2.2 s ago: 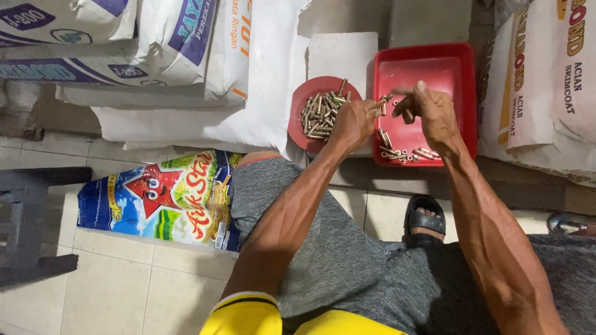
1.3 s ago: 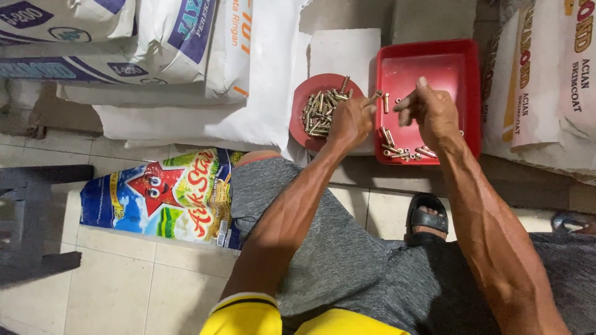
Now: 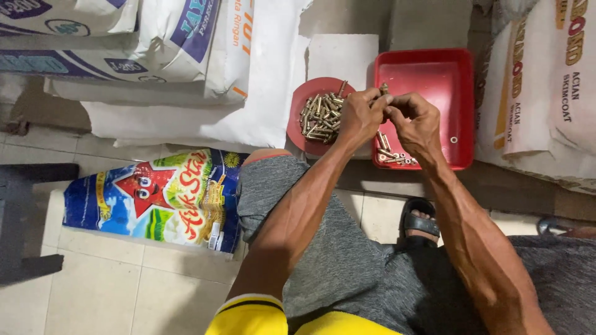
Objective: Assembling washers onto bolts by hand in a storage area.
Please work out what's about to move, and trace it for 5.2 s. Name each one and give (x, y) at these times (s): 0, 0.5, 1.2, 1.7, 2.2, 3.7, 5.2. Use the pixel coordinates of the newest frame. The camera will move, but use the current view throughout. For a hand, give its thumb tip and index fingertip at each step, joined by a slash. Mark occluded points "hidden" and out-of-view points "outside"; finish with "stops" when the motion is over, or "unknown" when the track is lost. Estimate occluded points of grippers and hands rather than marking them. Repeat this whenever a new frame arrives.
red rectangular plastic tray: (424, 108) (424, 108) (428, 111) (438, 109) (427, 109) (424, 96) (424, 96)
brass-coloured anchor bolt: (383, 92) (378, 120) hidden hidden hidden hidden hidden
left hand: (385, 99)/(384, 108) (374, 128)/(371, 131) (372, 136)/(370, 127) (378, 147)/(375, 141) (373, 150)/(369, 148) (372, 147)/(371, 142) (405, 115)/(404, 114)
right hand: (386, 107)/(387, 102) (388, 117)/(390, 126) (402, 155)/(397, 147) (406, 152)/(399, 140) (399, 127)/(402, 116) (436, 135)/(442, 130) (427, 109)/(425, 109)

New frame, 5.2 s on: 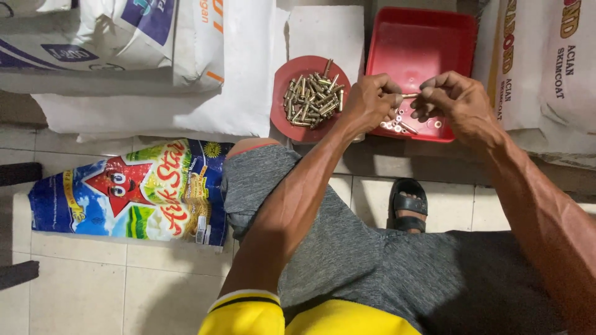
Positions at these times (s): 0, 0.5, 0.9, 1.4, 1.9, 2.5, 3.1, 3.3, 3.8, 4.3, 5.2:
brass-coloured anchor bolt: (407, 96) (398, 90) (392, 88) (390, 87) (389, 97) (380, 90) (371, 84) (373, 84) (368, 89) (382, 92) (380, 92)
left hand: (400, 98)/(400, 97) (391, 95)/(390, 91) (385, 95)/(385, 90) (382, 96)/(383, 88) (383, 102)/(389, 96) (378, 102)/(381, 96) (378, 99)/(379, 90) (376, 99)/(375, 91) (373, 101)/(371, 96) (381, 100)/(378, 96) (377, 100)/(380, 96)
right hand: (425, 92)/(423, 92) (448, 126)/(441, 124) (433, 122)/(425, 115) (405, 91)/(415, 81) (395, 100)/(400, 87) (408, 117)/(405, 111) (401, 114)/(404, 108) (392, 97)/(387, 90) (386, 110)/(389, 102) (386, 92)/(392, 74) (404, 116)/(402, 109)

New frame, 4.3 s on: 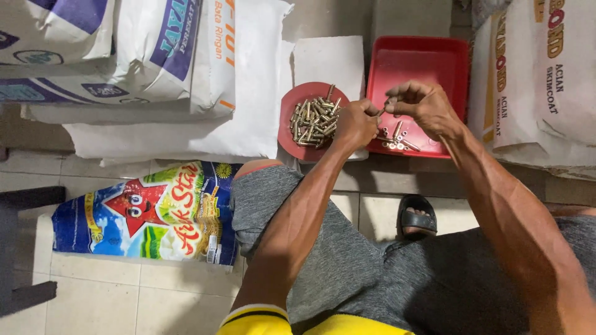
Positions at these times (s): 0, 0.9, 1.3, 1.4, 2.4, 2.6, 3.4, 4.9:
right hand: (385, 111)/(389, 95) (405, 133)/(403, 126) (391, 111)/(391, 100) (392, 110)/(390, 102) (396, 107)/(400, 121) (397, 102)/(404, 128) (407, 79)/(393, 114) (400, 110)/(397, 114)

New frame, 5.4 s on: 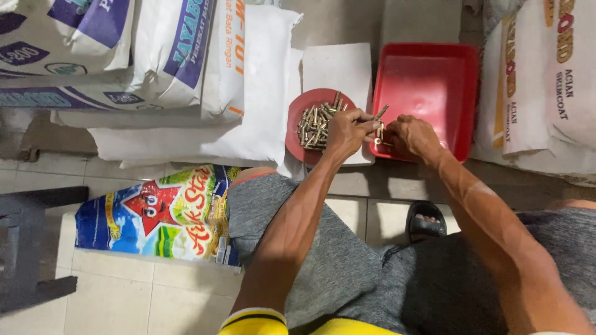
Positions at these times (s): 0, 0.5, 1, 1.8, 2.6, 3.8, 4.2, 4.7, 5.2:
brass-coloured anchor bolt: (380, 114) (379, 115) (377, 117) (372, 116) (402, 111) (342, 107) (350, 115) (340, 116) (349, 123)
left hand: (378, 125)/(375, 118) (373, 120)/(372, 115) (374, 121)/(372, 117) (367, 121)/(367, 117) (400, 117)/(397, 112) (347, 118)/(345, 114) (351, 126)/(349, 128) (337, 132)/(337, 131) (338, 135)/(336, 142)
right hand: (393, 139)/(388, 131) (410, 103)/(413, 96) (396, 135)/(390, 133) (387, 121)/(386, 120) (413, 109)/(416, 102) (407, 148)/(404, 138) (368, 113)/(367, 100) (348, 118)/(346, 109) (355, 117)/(365, 128)

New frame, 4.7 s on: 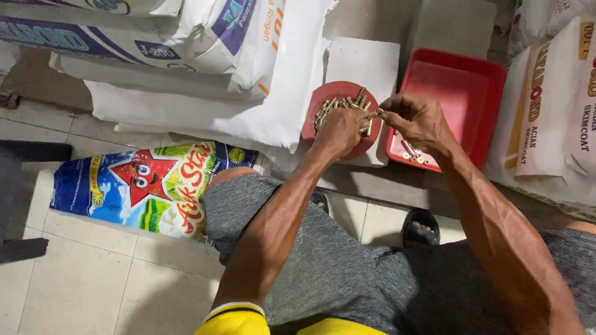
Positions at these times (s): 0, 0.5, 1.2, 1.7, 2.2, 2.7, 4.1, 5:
brass-coloured anchor bolt: hidden hidden hidden hidden hidden hidden (426, 133) (405, 130)
left hand: (364, 130)/(363, 129) (363, 133)/(360, 140) (357, 125)/(357, 133) (362, 126)/(360, 131) (358, 124)/(356, 125) (364, 128)/(368, 105) (423, 140)/(422, 140) (401, 139)/(403, 137)
right hand: (382, 118)/(382, 108) (390, 117)/(396, 130) (388, 101)/(386, 125) (387, 105)/(379, 125) (407, 110)/(402, 122) (418, 160)/(419, 148) (444, 121)/(441, 126) (420, 161)/(421, 148)

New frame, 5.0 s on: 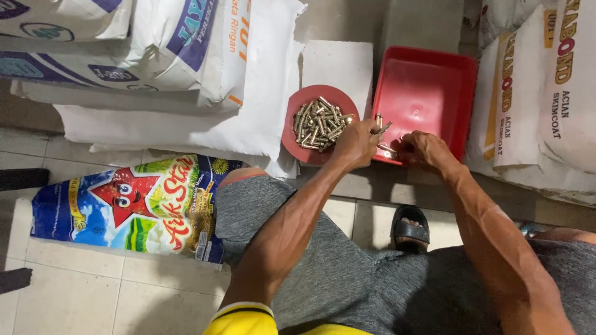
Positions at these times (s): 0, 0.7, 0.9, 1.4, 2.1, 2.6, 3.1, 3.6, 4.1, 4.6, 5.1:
brass-coloured anchor bolt: (383, 128) (361, 149) (375, 160) (403, 121) (393, 128) (388, 127) (375, 124) (384, 132) (395, 135) (396, 119) (390, 118)
left hand: (379, 138)/(381, 136) (363, 162)/(366, 157) (374, 173)/(375, 166) (402, 133)/(397, 123) (392, 135)/(393, 130) (385, 136)/(386, 131) (372, 137)/(375, 132) (368, 145)/(369, 148) (388, 145)/(380, 151) (390, 129)/(382, 139) (385, 132)/(387, 130)
right hand: (401, 158)/(402, 144) (419, 143)/(413, 135) (411, 139)/(410, 133) (417, 115)/(424, 109) (404, 116)/(403, 117) (408, 145)/(402, 137) (394, 119)/(394, 108) (395, 132)/(392, 127) (405, 127)/(411, 146) (426, 99)/(407, 116) (433, 96)/(413, 117)

